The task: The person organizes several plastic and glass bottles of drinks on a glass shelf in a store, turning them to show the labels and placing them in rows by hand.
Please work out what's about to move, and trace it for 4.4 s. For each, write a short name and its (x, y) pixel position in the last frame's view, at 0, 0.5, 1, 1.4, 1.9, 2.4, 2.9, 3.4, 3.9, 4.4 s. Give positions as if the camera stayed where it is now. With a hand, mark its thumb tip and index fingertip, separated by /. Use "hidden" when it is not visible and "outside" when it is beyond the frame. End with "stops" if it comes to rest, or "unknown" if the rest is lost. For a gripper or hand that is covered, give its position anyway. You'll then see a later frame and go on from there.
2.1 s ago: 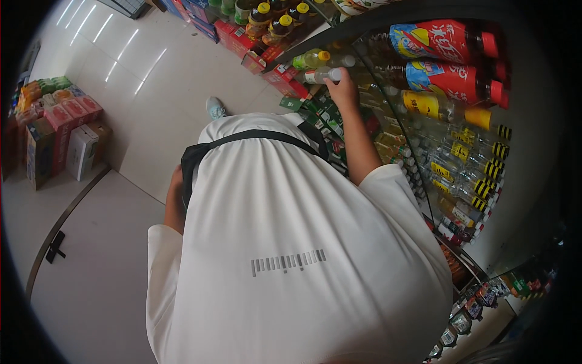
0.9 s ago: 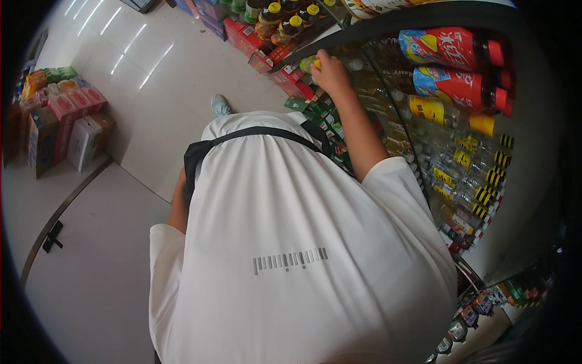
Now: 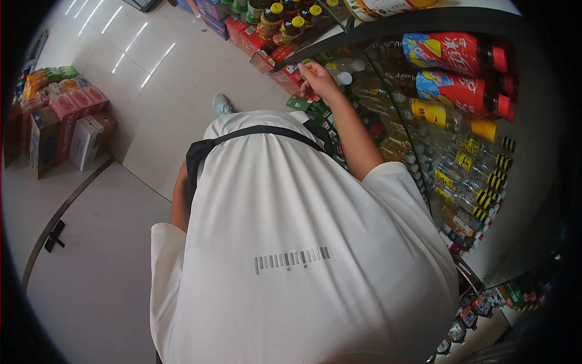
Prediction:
green juice bottle with yellow cap: (308, 69) (284, 87) (287, 96) (302, 98) (291, 109) (290, 117) (291, 119) (289, 117) (277, 107) (270, 116)
right hand: (299, 67)/(300, 72) (281, 80)/(281, 86) (340, 67)/(306, 81) (368, 67)/(325, 67) (345, 83)/(304, 57) (313, 109)/(299, 67) (321, 108)/(304, 73) (316, 103)/(303, 71) (303, 101)/(298, 77) (290, 110)/(302, 103)

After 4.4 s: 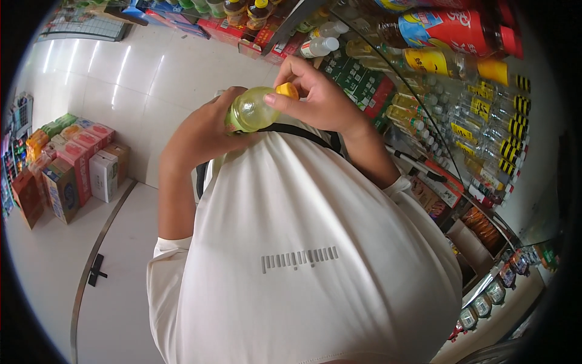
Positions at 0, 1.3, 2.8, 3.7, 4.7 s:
green juice bottle with yellow cap: (255, 108) (298, 40) stops
left hand: (250, 138)/(247, 96) (193, 161)/(197, 158) (183, 157)/(186, 156) (170, 160)/(173, 156) (111, 58)/(117, 57)
right hand: (267, 99)/(279, 88) (298, 37)/(310, 28) (236, 6)/(246, 11) outside unknown

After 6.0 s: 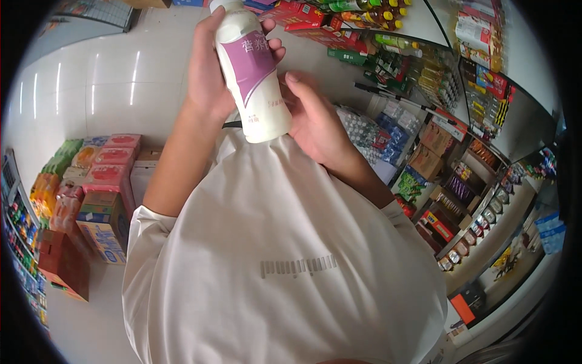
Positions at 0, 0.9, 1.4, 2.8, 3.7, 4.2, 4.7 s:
white milk drink bottle with purple label: (251, 71) (422, 91) (423, 82) (388, 77) (380, 70) (367, 66) (374, 65)
left hand: (216, 13)/(259, 18) (435, 47)/(417, 37) (427, 77)/(413, 36) (386, 36)/(364, 35) (376, 51)/(350, 37) (349, 38)/(342, 38) (358, 48)/(347, 36)
right hand: (293, 76)/(285, 68) (382, 118)/(350, 98) (390, 109)/(368, 78) (393, 67)/(358, 78) (386, 64)/(355, 66) (378, 73)/(341, 58) (368, 99)/(345, 55)

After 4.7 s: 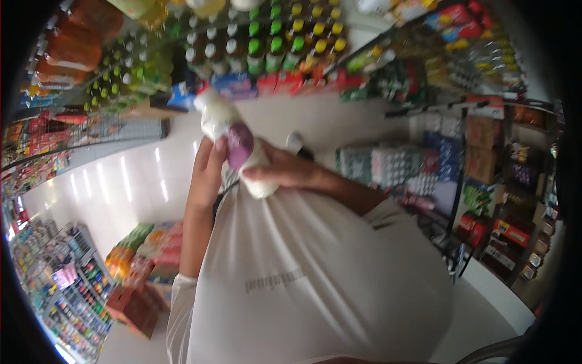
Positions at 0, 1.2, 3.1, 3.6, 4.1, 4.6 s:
white milk drink bottle with purple label: (236, 144) outside outside stops
left hand: (218, 140)/(226, 127) (217, 200)/(216, 196) (232, 196)/(233, 191) (235, 196)/(235, 190) (234, 195)/(235, 191) (231, 200)/(232, 197)
right hand: (245, 174)/(236, 141) outside (285, 23)/(302, 3) (288, 24)/(300, 6) (288, 26)/(301, 6) (291, 28)/(301, 5)

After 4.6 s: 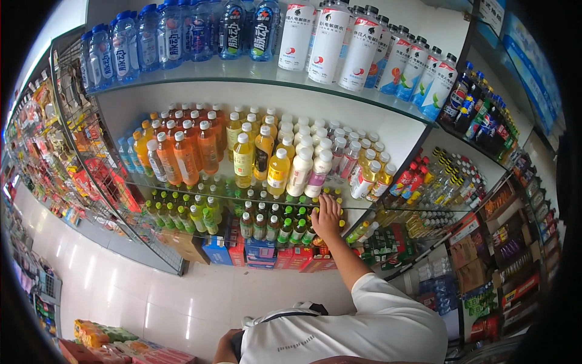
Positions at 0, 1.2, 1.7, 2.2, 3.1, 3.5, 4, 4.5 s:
left hand: (245, 334)/(245, 333) (228, 344)/(230, 344) (216, 326)/(217, 325) (224, 319)/(225, 321) (217, 318)/(218, 320) stops
right hand: (316, 210)/(322, 196) (334, 186)/(337, 188) stops

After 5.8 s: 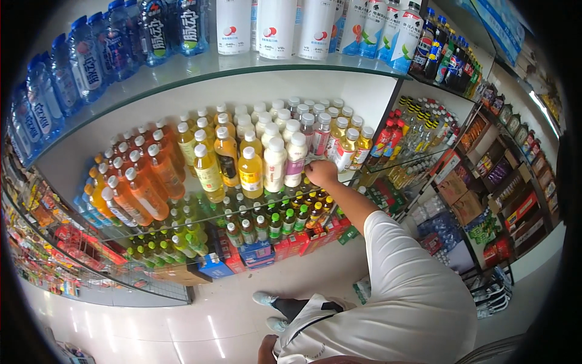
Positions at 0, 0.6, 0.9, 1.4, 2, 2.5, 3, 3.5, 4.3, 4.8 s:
white-labelled electrolyte water bottle with black cap: (276, 15) (276, 15) (276, 15) (276, 15) (262, 16) (265, 20) (280, 171) (279, 239) (294, 238) (305, 237)
left hand: (280, 339)/(280, 338) (272, 294)/(272, 295) (306, 224)/(303, 223) (276, 25)/(261, 0) (276, 31)/(237, 16) (292, 16)/(262, 13) (304, 181)/(292, 162) (295, 231)/(274, 226) (307, 224)/(273, 217) (312, 228)/(281, 216)
right hand: (307, 167)/(313, 170) (303, 170)/(308, 174) (301, 174)/(306, 177) (301, 176)/(306, 177) (304, 173)/(309, 175) (304, 172)/(308, 174) (306, 172)/(312, 175) (304, 249)/(284, 248) (314, 262)/(289, 247) (315, 229)/(300, 253)

